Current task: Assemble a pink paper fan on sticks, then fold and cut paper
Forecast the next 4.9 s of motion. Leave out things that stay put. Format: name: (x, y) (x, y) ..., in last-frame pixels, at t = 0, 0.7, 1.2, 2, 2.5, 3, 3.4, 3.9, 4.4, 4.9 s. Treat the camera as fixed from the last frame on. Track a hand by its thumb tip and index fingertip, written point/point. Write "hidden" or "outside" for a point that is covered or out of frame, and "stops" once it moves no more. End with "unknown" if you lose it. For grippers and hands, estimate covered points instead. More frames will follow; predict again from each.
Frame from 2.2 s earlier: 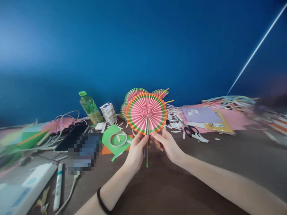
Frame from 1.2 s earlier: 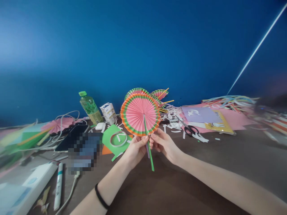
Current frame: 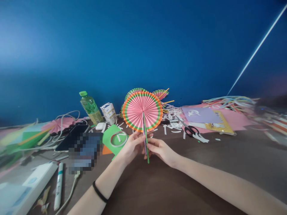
pink pleated paper fan with green handle: (143, 112) (136, 114) (136, 115) (136, 117) (135, 118) (135, 116) (137, 114) (147, 88) (134, 99) (132, 106)
left hand: (147, 136)/(149, 130) (141, 132)/(141, 135) (141, 132)/(141, 138) (139, 134)/(140, 139) (139, 134)/(140, 137) (145, 138)/(146, 132) (151, 145)/(150, 133) (150, 144)/(150, 134) (150, 144)/(151, 136) (150, 145)/(153, 139)
right hand: (146, 144)/(142, 147) (146, 143)/(144, 144) (146, 145)/(143, 147) (145, 148)/(141, 148) (147, 147)/(147, 152) (151, 137)/(149, 141) (152, 134)/(150, 137) (161, 106)/(158, 107) (151, 106)/(149, 107) (152, 110)/(147, 110)

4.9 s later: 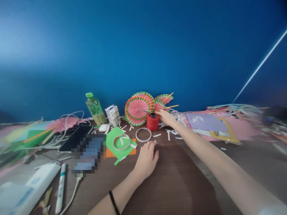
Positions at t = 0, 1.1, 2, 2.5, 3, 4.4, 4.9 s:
pink paper sheet: hidden hidden hidden hidden (206, 128) (204, 118) (209, 110)
left hand: (156, 151)/(159, 145) (155, 153)/(159, 149) (155, 156)/(159, 153) stops
right hand: (158, 114)/(153, 114) (160, 118)/(156, 116) (173, 127)/(169, 126) (194, 120)/(190, 120) (207, 137)/(200, 136) (214, 116)/(212, 117) (225, 101)/(219, 101)

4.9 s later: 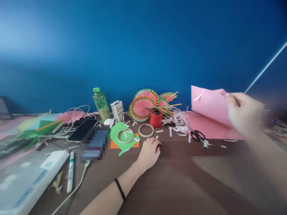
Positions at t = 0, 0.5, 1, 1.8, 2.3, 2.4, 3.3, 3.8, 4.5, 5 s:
pink paper sheet: (211, 106) (183, 143) (187, 141) (200, 122) (174, 131) (167, 150) (151, 129) (153, 117) (154, 126) (139, 124)
white paper scraps: hidden (182, 141) (185, 138) hidden hidden hidden (184, 130) (184, 130) (186, 128) (197, 146)
left hand: (157, 147)/(161, 146) (150, 133)/(156, 135) (158, 164)/(153, 152) (169, 170)/(173, 166) (155, 132)/(160, 136) (145, 121)/(154, 131) (132, 124)/(138, 117) (125, 117)/(133, 107) (123, 116)/(131, 107) (112, 114)/(119, 107)
right hand: (226, 97)/(221, 97) (183, 161)/(174, 158) (178, 157)/(173, 158) (220, 100)/(219, 104) (195, 160)/(183, 158) (190, 187)/(180, 186) (196, 147)/(188, 141) (171, 141)/(163, 139) (183, 133)/(179, 128) (203, 162)/(193, 153)

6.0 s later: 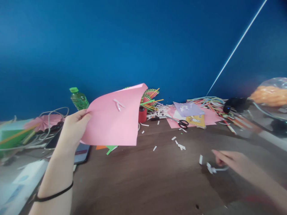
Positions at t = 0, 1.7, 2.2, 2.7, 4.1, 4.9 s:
pink paper sheet: (115, 118) (101, 99) (103, 100) (158, 165) (162, 163) (153, 162)
thin roll of tape: (130, 126) (130, 126) (130, 126) (130, 126) (126, 123) (113, 127)
left hand: (91, 115)/(92, 112) (74, 113)/(75, 109) (79, 114)/(80, 109) (141, 177)/(140, 163) (122, 129)/(124, 130) (136, 151)/(137, 140)
right hand: (211, 151)/(216, 163) (199, 192)/(189, 185) (184, 187)/(172, 169) (236, 183)/(220, 178) (155, 158)/(149, 145) (155, 146)/(149, 142)

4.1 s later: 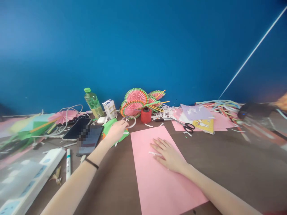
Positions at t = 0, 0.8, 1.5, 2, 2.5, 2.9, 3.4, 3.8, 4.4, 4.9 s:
pink paper sheet: (161, 162) (153, 161) (152, 159) (151, 156) (148, 142) (148, 142) (149, 140) (142, 134) (144, 136) (144, 136)
thin roll of tape: (130, 122) (119, 124) stops
left hand: (126, 127)/(128, 128) (137, 148)/(140, 139) (140, 214)/(145, 188) (135, 172)/(138, 179) (131, 132)/(132, 133) (133, 133)/(133, 129) (135, 131)/(131, 125) (131, 127)/(127, 122) (132, 127)/(129, 126) (130, 126)/(130, 126)
right hand: (154, 157)/(150, 144) (156, 146)/(150, 142) (186, 214)/(172, 190) (175, 164)/(173, 168) (156, 129)/(156, 129) (156, 129)/(155, 128) (160, 125)/(159, 125) (164, 120)/(165, 120) (157, 125)/(156, 120) (157, 125)/(158, 120)

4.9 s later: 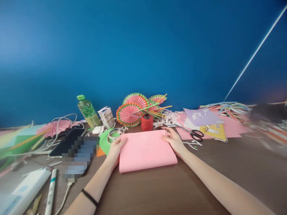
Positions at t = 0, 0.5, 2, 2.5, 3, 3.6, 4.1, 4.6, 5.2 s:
pink paper sheet: (147, 151) (148, 152) (148, 153) (148, 153) (152, 156) (151, 153) (150, 155) stops
left hand: (129, 138)/(129, 137) (131, 141)/(129, 140) (129, 140)/(129, 139) (130, 141)/(129, 139) (130, 145)/(131, 145) (131, 144)/(134, 141) (133, 144)/(141, 143) (131, 144)/(139, 142) (132, 142)/(138, 141)
right hand: (162, 136)/(162, 128) (163, 136)/(161, 134) (164, 137)/(162, 137) (164, 137)/(162, 137) (166, 137)/(165, 140) (164, 137)/(163, 137) (166, 143)/(158, 146) (160, 167)/(146, 162) (157, 170)/(149, 165)

